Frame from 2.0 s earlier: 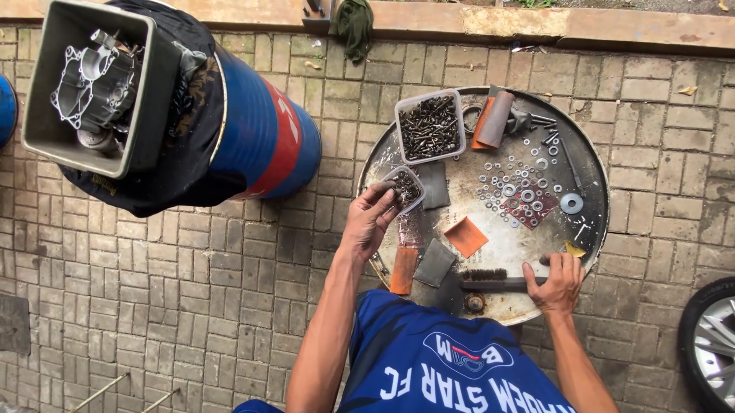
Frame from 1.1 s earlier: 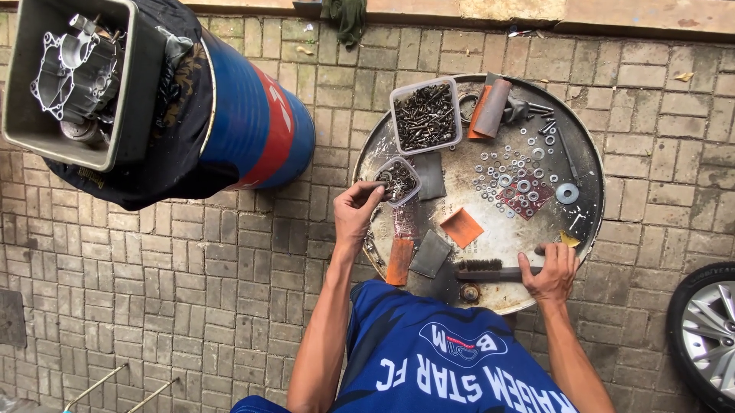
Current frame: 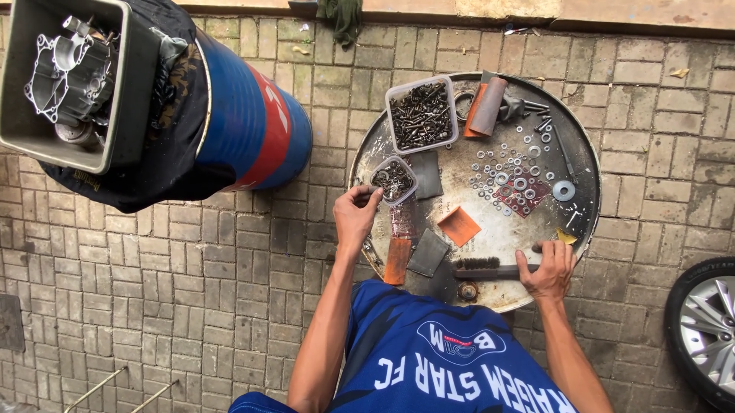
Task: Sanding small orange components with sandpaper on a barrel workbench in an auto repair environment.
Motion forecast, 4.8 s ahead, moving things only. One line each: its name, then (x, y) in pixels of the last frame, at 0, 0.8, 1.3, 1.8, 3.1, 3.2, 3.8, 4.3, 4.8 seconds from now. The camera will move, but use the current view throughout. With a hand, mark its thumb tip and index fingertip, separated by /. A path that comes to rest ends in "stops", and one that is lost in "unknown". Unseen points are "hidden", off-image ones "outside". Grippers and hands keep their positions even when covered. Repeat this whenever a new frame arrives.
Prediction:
tiny metal washers: (378, 190) hidden hidden hidden (371, 169) (371, 167) (404, 182) (407, 189) (410, 193)
left hand: (382, 190)/(379, 190) (386, 173)/(391, 168) (385, 183)/(382, 181) (392, 181)/(390, 175) (376, 165)/(376, 175) (374, 164)/(376, 173) (401, 179)/(405, 170) (404, 186)/(410, 180) (408, 190)/(414, 183)

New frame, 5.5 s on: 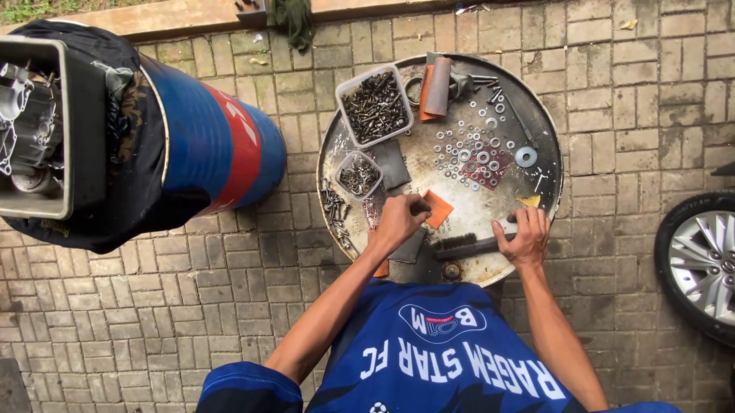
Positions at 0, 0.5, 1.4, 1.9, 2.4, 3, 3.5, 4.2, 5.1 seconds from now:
small clear plastic tub of fasteners: (358, 176) (358, 176) (358, 176) (350, 169) (346, 164) stops
dark gray sandpaper square: (410, 245) (411, 240) (412, 229) (412, 229) (412, 229) (412, 229) (412, 229) (412, 229) (416, 219)
left hand: (430, 217)/(431, 210) (405, 247)/(409, 242) (402, 218)/(395, 203) (380, 202)/(372, 187) (400, 193)/(394, 172) (392, 197)/(391, 186) (383, 187)/(384, 176) (373, 191)/(366, 184) (421, 231)/(401, 209)

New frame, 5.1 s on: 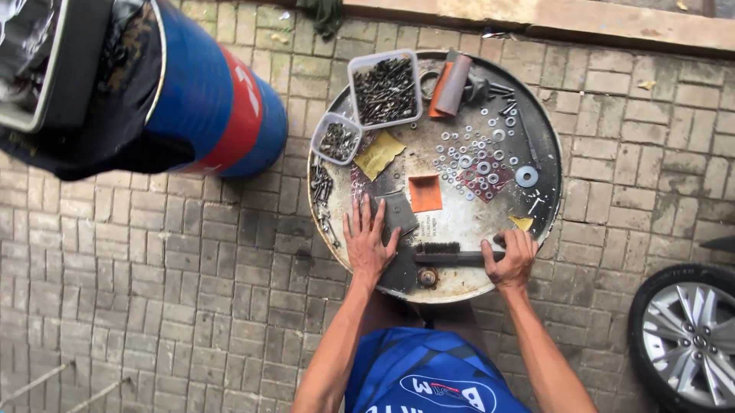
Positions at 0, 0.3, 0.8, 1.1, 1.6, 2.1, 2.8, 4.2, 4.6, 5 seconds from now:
right hand: (481, 241)/(496, 243) (490, 232)/(496, 235) (396, 235)/(399, 210) (390, 243)/(394, 208) (389, 249)/(398, 213) (392, 246)/(401, 208) (394, 251)/(404, 215) (394, 252)/(401, 214) stops

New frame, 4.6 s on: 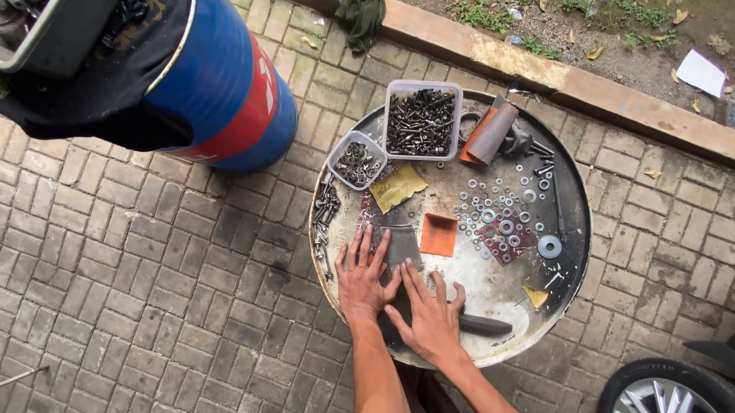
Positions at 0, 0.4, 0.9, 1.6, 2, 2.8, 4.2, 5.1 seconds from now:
right hand: (386, 308)/(401, 270) (388, 303)/(401, 266) (395, 288)/(409, 254) (378, 287)/(400, 252) (382, 284)/(399, 242) (380, 283)/(399, 241) (392, 288)/(398, 241) (373, 277)/(396, 242)

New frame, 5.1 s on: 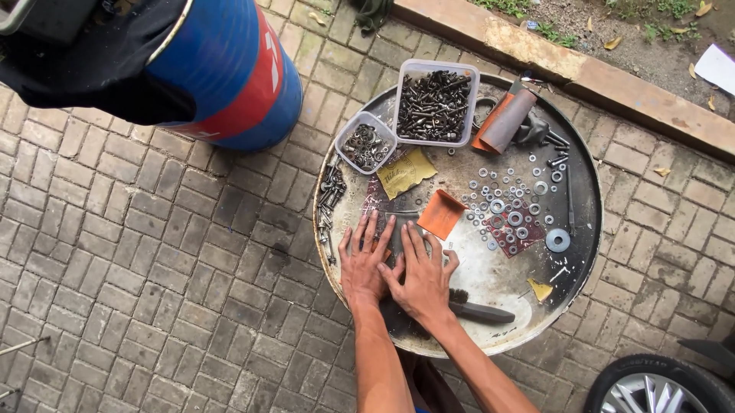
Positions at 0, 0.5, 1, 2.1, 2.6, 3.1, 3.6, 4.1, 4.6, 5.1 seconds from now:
right hand: (378, 264)/(403, 230) (386, 283)/(408, 246) (386, 264)/(405, 224) (385, 267)/(404, 225) (384, 282)/(404, 245) (385, 280)/(404, 243) (384, 270)/(403, 234) (392, 293)/(408, 249) (389, 259)/(406, 220) (390, 285)/(409, 246)

